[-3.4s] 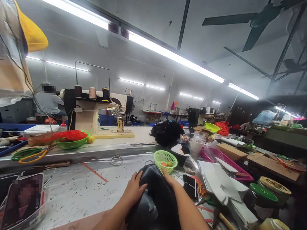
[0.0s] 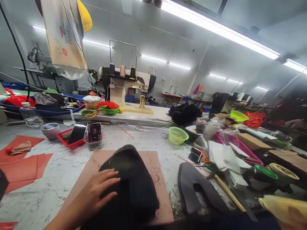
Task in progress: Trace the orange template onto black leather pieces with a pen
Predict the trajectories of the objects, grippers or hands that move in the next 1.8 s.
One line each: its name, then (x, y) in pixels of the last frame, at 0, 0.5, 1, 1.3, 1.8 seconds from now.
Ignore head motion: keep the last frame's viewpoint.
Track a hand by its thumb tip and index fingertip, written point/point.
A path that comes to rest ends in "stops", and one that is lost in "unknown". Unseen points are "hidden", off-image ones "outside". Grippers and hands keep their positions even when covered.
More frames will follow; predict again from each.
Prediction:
stack of black leather pieces: (127, 187) (120, 190) (117, 189) stops
left hand: (112, 191)/(118, 181) (104, 203)/(110, 191) (104, 205)/(111, 193) stops

